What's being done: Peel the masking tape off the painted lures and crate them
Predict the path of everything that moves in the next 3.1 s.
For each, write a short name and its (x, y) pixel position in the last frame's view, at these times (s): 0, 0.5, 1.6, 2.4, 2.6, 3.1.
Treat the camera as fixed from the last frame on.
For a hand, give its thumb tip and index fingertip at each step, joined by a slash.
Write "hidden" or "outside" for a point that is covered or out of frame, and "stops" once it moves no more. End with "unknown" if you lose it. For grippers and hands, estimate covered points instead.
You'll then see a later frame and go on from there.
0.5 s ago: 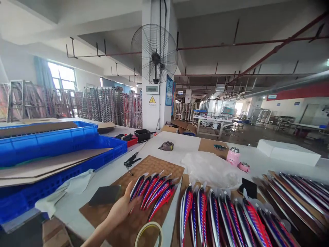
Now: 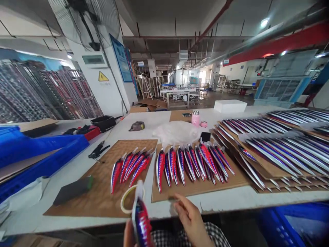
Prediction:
red and purple fishing lure: (131, 205) outside outside stops
right hand: (178, 206)/(174, 197) (181, 236)/(169, 222) (179, 230)/(173, 234) stops

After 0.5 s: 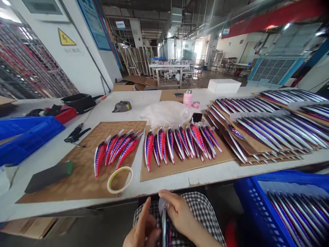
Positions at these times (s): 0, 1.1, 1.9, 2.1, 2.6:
left hand: (155, 226)/(149, 200) (158, 202)/(153, 186) (158, 205)/(161, 197) (159, 202)/(159, 206) (156, 201)/(161, 201)
right hand: (168, 206)/(157, 196) (167, 202)/(161, 206) stops

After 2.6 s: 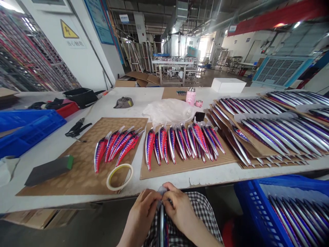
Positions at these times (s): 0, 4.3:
roll of masking tape: (120, 177) (164, 191)
left hand: (156, 201)/(161, 200) (143, 214)/(146, 218)
right hand: (167, 202)/(161, 203) (156, 213)/(152, 205)

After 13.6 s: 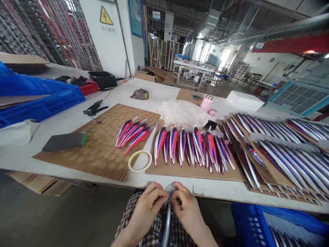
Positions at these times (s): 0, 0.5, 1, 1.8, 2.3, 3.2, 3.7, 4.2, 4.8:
roll of masking tape: (140, 161) (140, 161) (140, 161) (140, 161) (140, 161) (140, 161) (140, 161) (140, 161) (144, 184)
red and purple fishing lure: (167, 225) (166, 225) (166, 224) (166, 221) (166, 222) (169, 209) (229, 143) hidden hidden
left hand: (166, 196)/(168, 201) (164, 197)/(169, 199) (165, 194)/(168, 200) (167, 196)/(169, 200) (166, 196)/(167, 201) (164, 196)/(167, 194) unknown

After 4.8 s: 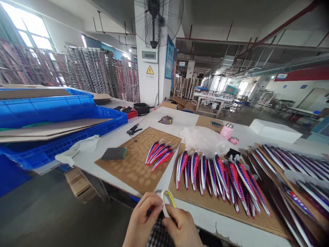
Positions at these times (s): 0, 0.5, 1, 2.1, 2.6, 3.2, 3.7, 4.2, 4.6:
roll of masking tape: (168, 204) (185, 211) (177, 205) (157, 181) (160, 180) stops
red and purple fishing lure: (152, 151) (152, 151) (152, 151) (152, 151) (155, 145) outside outside outside outside
left hand: (160, 204)/(163, 205) (168, 212)/(172, 202) (169, 206)/(170, 215) (155, 160)/(156, 159) (167, 157)/(166, 148) unknown
right hand: (163, 220)/(161, 220) (184, 214)/(177, 215) (177, 208)/(172, 215) (148, 193)/(146, 188) (171, 219)/(163, 206) (194, 233)/(192, 215) (193, 238)/(189, 219) (196, 231)/(186, 227) (194, 227)/(189, 232)

